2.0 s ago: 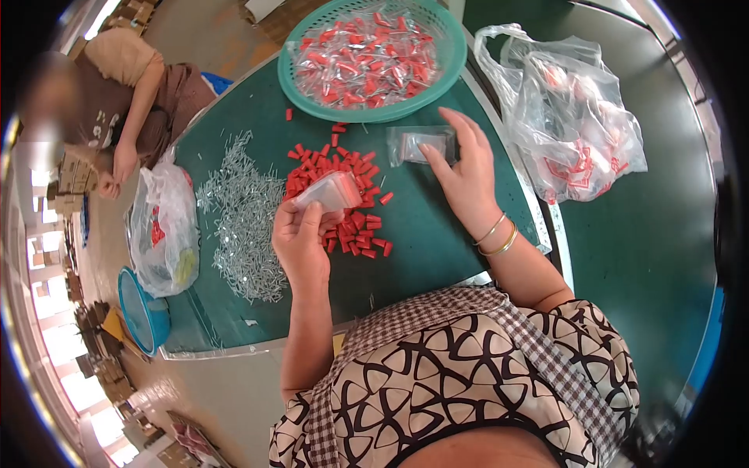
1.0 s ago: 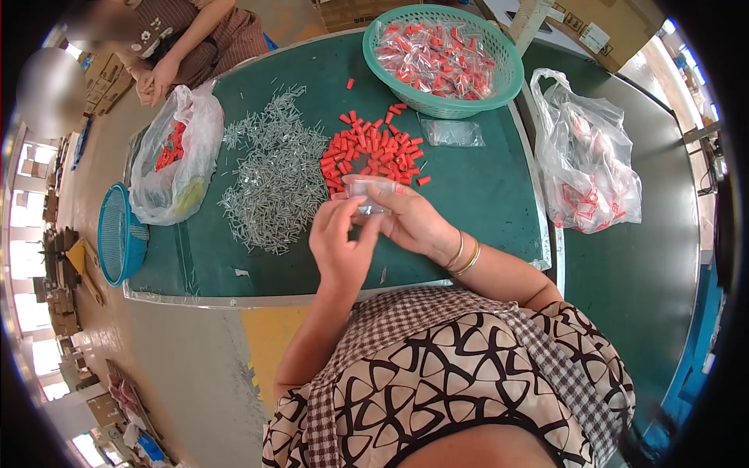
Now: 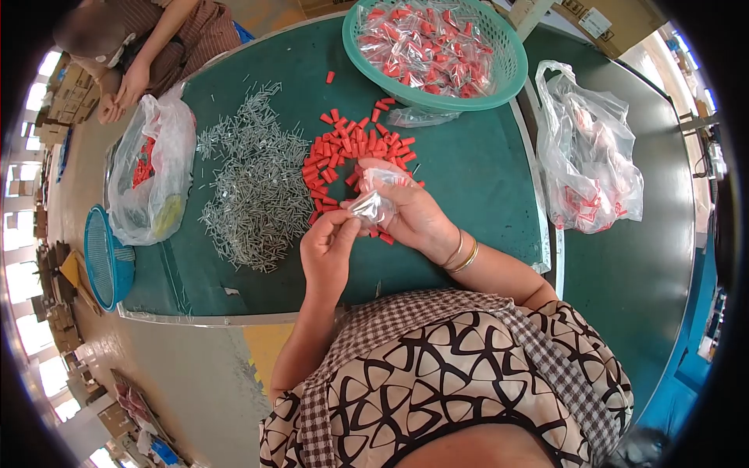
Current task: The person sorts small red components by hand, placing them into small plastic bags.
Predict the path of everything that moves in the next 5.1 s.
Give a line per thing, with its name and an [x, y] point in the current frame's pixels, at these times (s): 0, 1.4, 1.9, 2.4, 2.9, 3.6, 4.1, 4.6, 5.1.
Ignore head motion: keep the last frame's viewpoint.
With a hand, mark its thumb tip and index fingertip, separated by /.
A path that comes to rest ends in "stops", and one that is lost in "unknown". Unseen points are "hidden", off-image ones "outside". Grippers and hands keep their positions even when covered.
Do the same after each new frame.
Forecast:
bundle of small clear zip bags: [382, 184] hidden [442, 174] [442, 185] [423, 193] [421, 199] [421, 200] [418, 202] [416, 215]
small clear zip bag: [367, 207] [362, 201] [364, 196] [376, 206] [386, 211] [376, 214] [381, 214] [377, 214] [384, 202]
left hand: [352, 220]/[358, 218] [349, 210]/[356, 205] [351, 206]/[357, 204] [364, 209]/[369, 207] [382, 205]/[380, 195] [365, 199]/[370, 196] [371, 202]/[374, 199] [371, 207]/[367, 200] [375, 209]/[370, 207]
right hand: [378, 176]/[360, 166] [416, 161]/[430, 194] [420, 157]/[405, 183] [408, 175]/[398, 167] [394, 203]/[397, 210] [388, 198]/[385, 208] [390, 199]/[387, 213] [387, 209]/[386, 217] [392, 212]/[402, 212]

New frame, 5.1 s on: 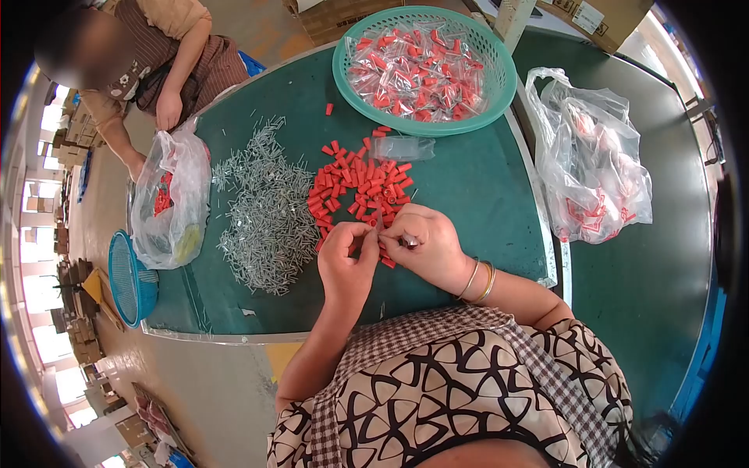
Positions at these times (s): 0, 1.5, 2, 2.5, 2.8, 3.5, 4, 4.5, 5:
bundle of small clear zip bags: [410, 240] [403, 245] [397, 248] [398, 249] [398, 248] [398, 250] [397, 250] [398, 248] [405, 249]
small clear zip bag: [379, 229] [375, 243] [371, 250] [372, 251] stops
pinch of metal pins: hidden hidden hidden hidden hidden [293, 229] [287, 231] [356, 248] hidden
left hand: [372, 236]/[367, 235] [287, 251]/[278, 237] [279, 240]/[275, 235] [287, 241]/[281, 230] [287, 237]/[284, 231] [293, 236]/[290, 227] [286, 235]/[283, 231] [355, 254]/[349, 244] [324, 245]/[322, 239]
right hand: [387, 239]/[395, 238] [374, 269]/[367, 233] [371, 268]/[360, 239] [372, 267]/[361, 241] [372, 266]/[363, 240] [373, 269]/[363, 245] [371, 269]/[362, 243] [374, 271]/[363, 241] [375, 268]/[364, 236]

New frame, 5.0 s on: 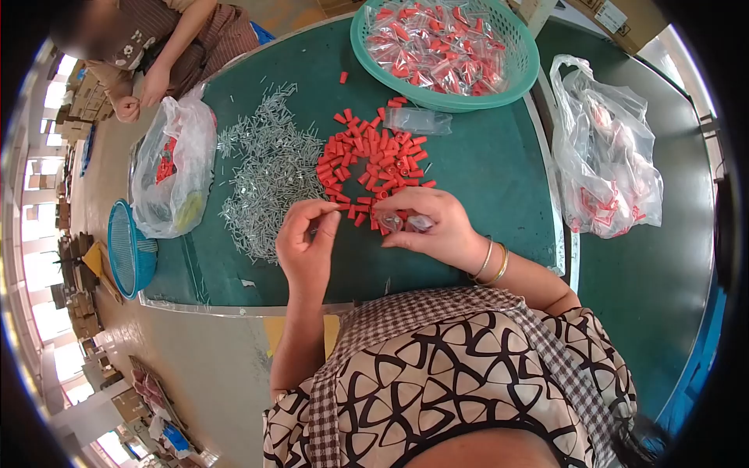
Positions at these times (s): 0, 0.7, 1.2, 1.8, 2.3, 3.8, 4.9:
bundle of small clear zip bags: [419, 222] [420, 209] [417, 207] [420, 209] [419, 207] [421, 215] [421, 213]
small clear zip bag: [390, 220] [394, 207] [392, 205] [394, 207] [395, 204] [382, 220] [381, 221]
small red plastic cap: hidden [333, 175] [358, 195] hidden hidden hidden hidden
left hand: [333, 214]/[331, 207] [334, 180]/[326, 168] [354, 201]/[350, 182] [328, 200]/[322, 185] [335, 199]/[334, 189] [367, 229]/[374, 217] [370, 219]/[368, 215]
right hand: [386, 241]/[377, 205] [389, 229]/[383, 197] [388, 222]/[380, 194] [390, 224]/[381, 195] [388, 223]/[381, 192] [391, 224]/[387, 213] [392, 222]/[392, 217]

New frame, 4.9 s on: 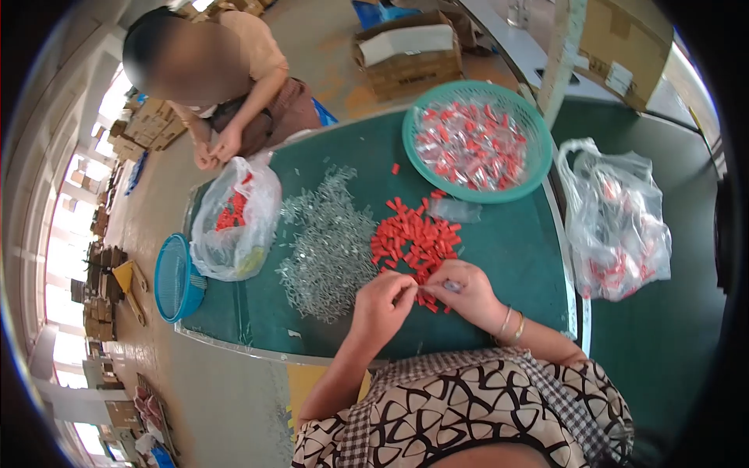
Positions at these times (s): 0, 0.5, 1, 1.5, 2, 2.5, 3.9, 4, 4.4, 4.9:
bundle of small clear zip bags: [452, 285] [472, 256] [460, 264] [456, 267] [456, 268] [463, 281] [459, 275] stops
small clear zip bag: [420, 290] [445, 156] hidden hidden hidden hidden hidden hidden hidden hidden
small clear zip bag: hidden hidden hidden hidden [438, 265] [428, 254] [434, 282] stops
left hand: [412, 288]/[411, 285] [434, 177]/[435, 160] [442, 273]/[439, 260] [438, 273]/[435, 269] [429, 270]/[430, 269] [417, 267]/[416, 267] [430, 272]/[430, 270] [426, 270]/[426, 269] [426, 273]/[426, 270] [423, 269]/[422, 265]
right hand: [429, 292]/[429, 288] [465, 249]/[448, 234] [457, 259]/[434, 236] [453, 261]/[432, 241] [449, 263]/[433, 242] [434, 287]/[436, 272] [437, 269]/[441, 280] [438, 267]/[435, 275] stops

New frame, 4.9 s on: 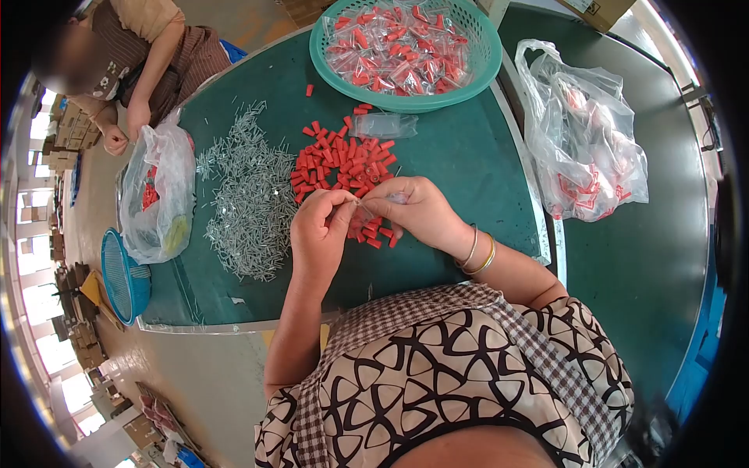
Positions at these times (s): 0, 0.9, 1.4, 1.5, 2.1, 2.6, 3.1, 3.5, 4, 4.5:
bundle of small clear zip bags: [397, 198] [400, 199] [393, 214] [395, 211] [397, 216] [381, 236] [380, 232] [385, 227] [389, 217] [386, 228]
small clear zip bag: [364, 214] [356, 201] [360, 192] [359, 199] [367, 206] [355, 226] [362, 225] [367, 225] [365, 217] [369, 235]
left hand: [351, 202]/[349, 197] [348, 196]/[344, 191] [351, 203]/[349, 201] [345, 202]/[343, 200] [357, 210]/[352, 212] [355, 224]/[348, 223] [356, 225]/[351, 225] [354, 226]/[350, 223] [361, 234]/[368, 217] [363, 249]/[367, 237]
right hand: [368, 201]/[363, 212] [372, 205]/[375, 198] [372, 212]/[376, 206] [374, 209]/[379, 205] [379, 206]/[385, 209] [364, 244]/[348, 214] [361, 240]/[350, 209] [362, 242]/[354, 211] [365, 233]/[358, 206] [367, 263]/[355, 230]

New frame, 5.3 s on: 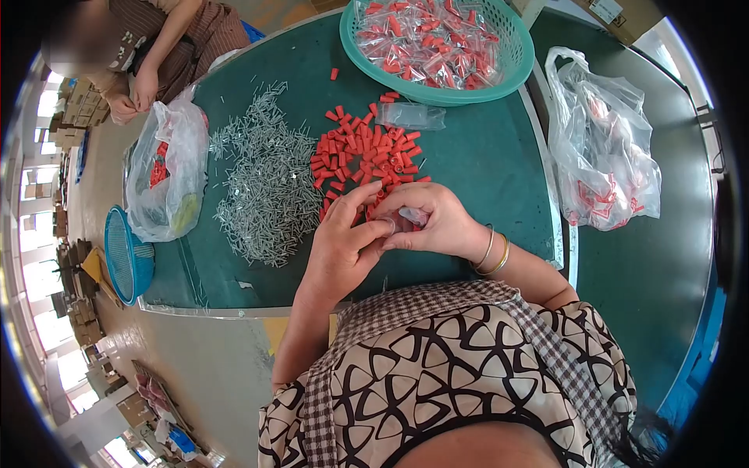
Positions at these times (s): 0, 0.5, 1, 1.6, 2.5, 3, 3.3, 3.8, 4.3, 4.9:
small clear zip bag: [390, 225] [386, 219] [393, 208] stops
pinch of metal pins: hidden hidden hidden hidden [281, 179] [296, 183] [297, 182] [297, 187] [331, 196] [302, 193]
left hand: [387, 241]/[388, 227] [373, 234]/[384, 219] [297, 195]/[291, 178] [293, 186]/[286, 181] [280, 184]/[279, 179] [290, 185]/[293, 178] [291, 186]/[292, 177] [292, 188]/[294, 182] [322, 199]/[322, 191] [301, 198]/[298, 189]
right hand: [383, 248]/[381, 216] [383, 239]/[376, 207] [388, 226]/[381, 198] [387, 228]/[379, 198] [386, 223]/[379, 198] [386, 224]/[379, 199] [385, 224]/[378, 199] [386, 224]/[379, 199] [388, 227]/[378, 198] [389, 231]/[380, 201]

